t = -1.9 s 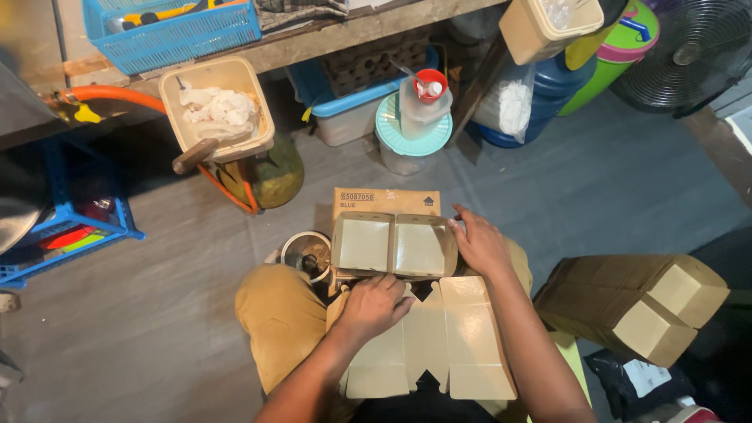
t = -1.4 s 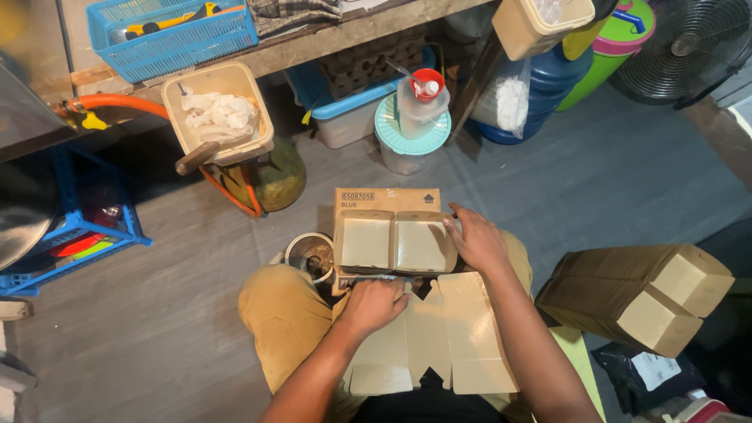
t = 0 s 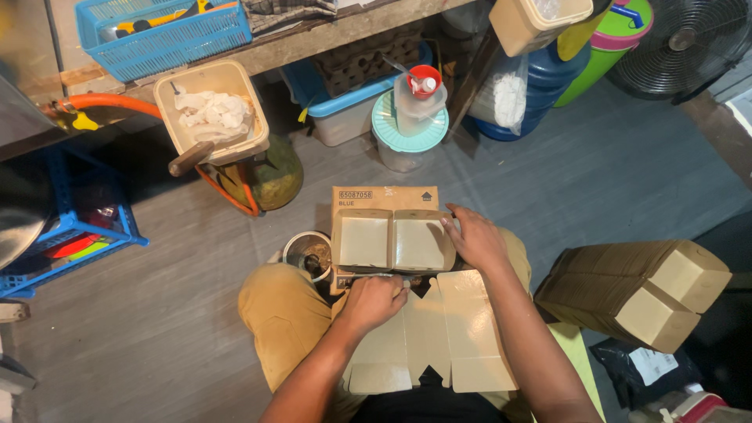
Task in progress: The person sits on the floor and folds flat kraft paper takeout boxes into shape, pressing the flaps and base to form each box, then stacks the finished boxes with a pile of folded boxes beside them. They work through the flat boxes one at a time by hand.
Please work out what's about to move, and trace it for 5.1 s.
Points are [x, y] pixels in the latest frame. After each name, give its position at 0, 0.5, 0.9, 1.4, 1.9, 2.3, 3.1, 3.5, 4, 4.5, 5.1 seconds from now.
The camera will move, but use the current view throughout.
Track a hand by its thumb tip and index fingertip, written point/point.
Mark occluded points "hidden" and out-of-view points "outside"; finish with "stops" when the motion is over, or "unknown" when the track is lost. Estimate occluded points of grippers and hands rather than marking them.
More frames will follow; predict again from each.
right hand: [440, 215]/[447, 200] [439, 216]/[447, 201] [446, 207]/[450, 205] [483, 186]/[482, 182] [473, 190]/[466, 194] [468, 192]/[462, 198] [466, 194]/[459, 202] [460, 196]/[454, 201] stops

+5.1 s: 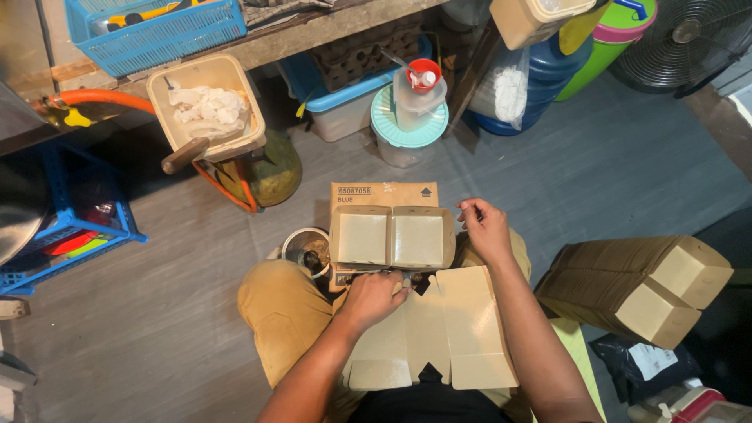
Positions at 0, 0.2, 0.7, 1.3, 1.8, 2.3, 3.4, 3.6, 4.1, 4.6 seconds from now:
left hand: [413, 288]/[401, 281] [413, 288]/[401, 281] [413, 288]/[402, 280] [414, 288]/[402, 280] [413, 288]/[401, 281] [415, 290]/[402, 279] [415, 299]/[410, 283] [414, 296]/[411, 291] [417, 301]/[417, 300] [393, 300]/[401, 283]

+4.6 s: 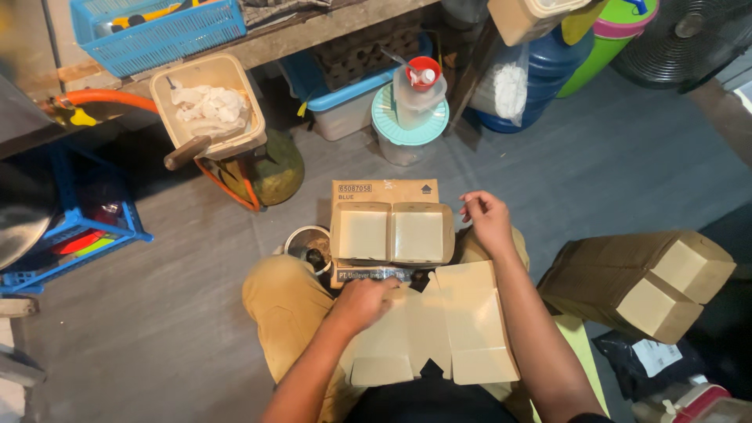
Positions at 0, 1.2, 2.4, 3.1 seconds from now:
flat kraft paper takeout box blank: [429, 324] [426, 325] [439, 334] [517, 260]
left hand: [394, 297]/[402, 280] [369, 298]/[384, 272] [343, 344]/[357, 324] [448, 375]/[456, 316]
right hand: [460, 181]/[452, 184] [474, 302]/[469, 291] [500, 373]/[510, 378] [438, 334]/[459, 286]

